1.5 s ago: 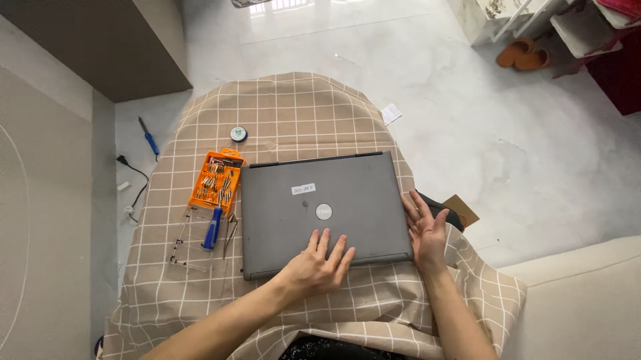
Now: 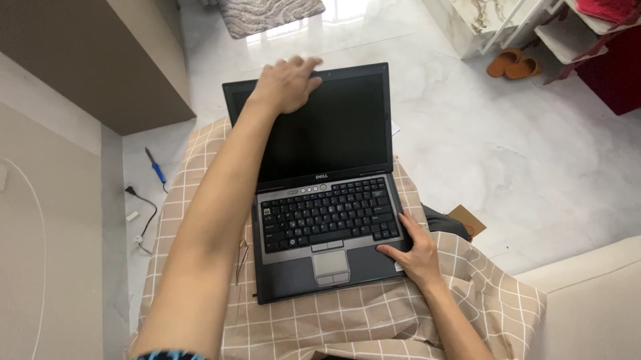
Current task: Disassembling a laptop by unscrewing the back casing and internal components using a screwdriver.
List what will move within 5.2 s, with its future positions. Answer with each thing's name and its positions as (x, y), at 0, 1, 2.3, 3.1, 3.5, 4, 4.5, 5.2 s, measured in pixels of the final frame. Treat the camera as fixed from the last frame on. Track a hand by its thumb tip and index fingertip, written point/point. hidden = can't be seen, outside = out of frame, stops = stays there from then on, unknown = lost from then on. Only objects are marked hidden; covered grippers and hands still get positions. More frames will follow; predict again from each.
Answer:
blue-handled screwdriver: hidden (227, 217) (245, 228) hidden hidden (284, 225) (225, 213) (259, 222)
left hand: (319, 78)/(316, 59) (233, 217)/(238, 210) (252, 228)/(250, 217) (275, 195)/(279, 195) (296, 218)/(292, 209) (284, 228)/(286, 215) (227, 215)/(235, 209) (262, 231)/(259, 214)
right hand: (379, 250)/(399, 216) (280, 247)/(287, 209) (279, 234)/(288, 204) (315, 223)/(314, 200) (316, 221)/(313, 199) (318, 223)/(313, 200) (280, 232)/(265, 207) (283, 230)/(273, 206)

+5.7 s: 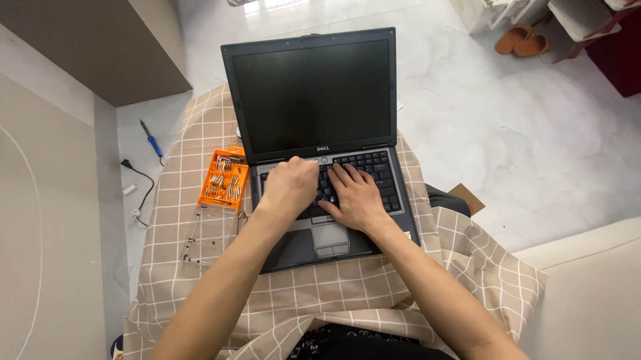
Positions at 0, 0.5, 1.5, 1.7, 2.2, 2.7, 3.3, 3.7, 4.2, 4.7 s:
blue-handled screwdriver: (294, 196) (319, 190) (359, 179) (367, 177) (328, 159) (281, 215) (208, 178) (225, 163) (212, 156) (236, 164)
left hand: (303, 174)/(306, 178) (319, 203)/(316, 186) (371, 174)/(364, 166) (368, 195)/(369, 174) (327, 170)/(328, 157) (282, 225)/(276, 211) (217, 176)/(203, 173) (234, 162)/(220, 155) (219, 151)/(203, 145) (245, 170)/(238, 159)
right hand: (321, 203)/(330, 171) (324, 201)/(330, 171) (354, 189)/(366, 160) (361, 187)/(363, 158) (374, 163)/(374, 150) (366, 148)/(370, 145) (367, 151)/(368, 151) (305, 179)/(304, 171) (276, 167)/(274, 157) (276, 198)/(273, 182)

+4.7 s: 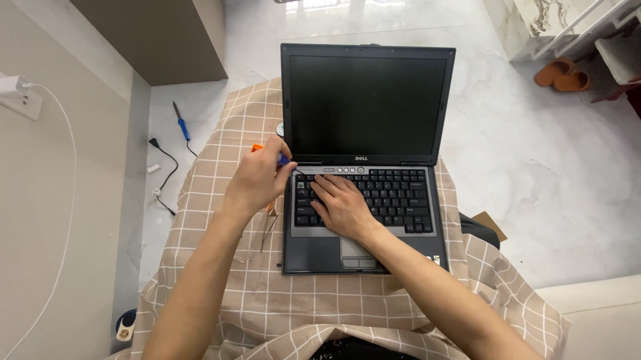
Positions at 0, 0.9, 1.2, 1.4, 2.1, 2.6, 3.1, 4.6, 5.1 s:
blue-handled screwdriver: (282, 160) (305, 175) (325, 179) (325, 183) (324, 193) (323, 201) (326, 203) (264, 182) (291, 219)
left hand: (289, 168)/(286, 156) (309, 178)/(306, 167) (326, 177)/(328, 176) (332, 203)/(339, 201) (331, 190)/(336, 189) (328, 220)/(327, 222) (326, 221)/(332, 222) (274, 183)/(263, 174) (293, 223)/(302, 217)
right hand: (312, 199)/(311, 182) (313, 204)/(327, 180) (315, 202)/(328, 180) (320, 199)/(328, 179) (315, 201)/(328, 179) (322, 200)/(328, 179) (350, 171)/(351, 169) (338, 176)/(329, 166) (329, 175)/(314, 164)

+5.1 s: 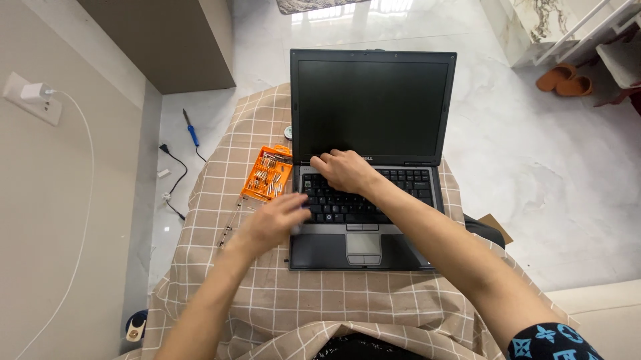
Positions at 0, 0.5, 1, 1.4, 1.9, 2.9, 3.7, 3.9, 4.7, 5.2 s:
gray Dell laptop: (367, 163) (365, 162) (368, 165) (366, 163) (362, 162) (373, 204) (373, 211) (371, 212) (410, 214) (419, 228)
blue-handled screwdriver: (299, 212) (283, 182) (296, 157) (316, 225) (266, 234) (235, 234) (269, 208) (291, 205) (286, 224) (285, 249)
left hand: (301, 216)/(309, 210) (294, 183)/(285, 169) (305, 166)/(301, 154) (311, 222)/(329, 226) (280, 231)/(275, 222) (236, 224)/(235, 208) (287, 211)/(282, 204) (308, 212)/(296, 201) (321, 228)/(308, 200) (322, 246)/(309, 211)
right hand: (334, 173)/(320, 162) (331, 173)/(317, 161) (326, 165)/(324, 163) (331, 169)/(317, 158) (367, 91)/(380, 45) (420, 144)/(429, 163) (358, 246)/(339, 241) (421, 172)/(439, 171) (507, 216)/(504, 189) (500, 254)/(502, 214)

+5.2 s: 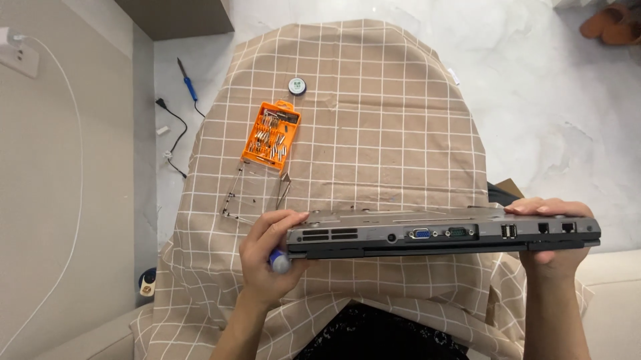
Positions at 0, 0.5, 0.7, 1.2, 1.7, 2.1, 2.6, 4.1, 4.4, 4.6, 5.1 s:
gray Dell laptop: (441, 233) (436, 233) (436, 234) (431, 239) (436, 240) (432, 238) (432, 238) (432, 265) (428, 258) (431, 254) (429, 246)
blue-handled screwdriver: (279, 261) (274, 263) (274, 259) (267, 260) (123, 282) (166, 244) (200, 248) (255, 261) (242, 258) (241, 244) (238, 216)
left hand: (323, 256)/(307, 215) (320, 261)/(304, 222) (322, 259)/(306, 218) (313, 258)/(298, 219) (108, 313)/(43, 262) (177, 265)/(90, 264) (209, 267)/(168, 264) (291, 164)/(166, 243) (280, 264)/(258, 227) (162, 264)/(247, 267) (280, 263)/(248, 121)
right hand: (538, 264)/(544, 212) (535, 258)/(542, 207) (540, 261)/(540, 214) (334, 284)/(350, 218) (315, 245)/(325, 211) (311, 245)/(324, 211) (309, 247)/(323, 211) (284, 260)/(288, 241) (274, 245)/(281, 241) (265, 232)/(274, 230) (278, 225)/(287, 229)

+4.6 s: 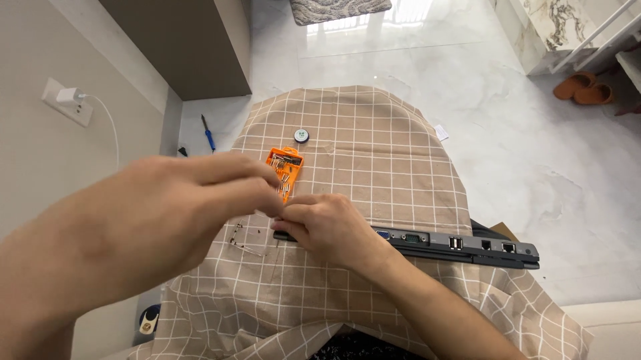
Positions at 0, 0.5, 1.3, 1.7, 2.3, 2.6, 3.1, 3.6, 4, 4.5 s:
blue-handled screwdriver: (266, 201) (266, 184) (258, 191) (243, 174) (257, 187) (256, 187) (257, 188) (260, 203) (261, 181) (258, 183)
left hand: (216, 212)/(269, 215) (290, 217)/(276, 127) (248, 196)/(261, 183) (277, 200)/(252, 164) (236, 212)/(266, 174) (267, 158)/(191, 171) (256, 194)/(243, 170) (235, 199)/(261, 203) (284, 204)/(271, 125) (264, 181)/(241, 158)

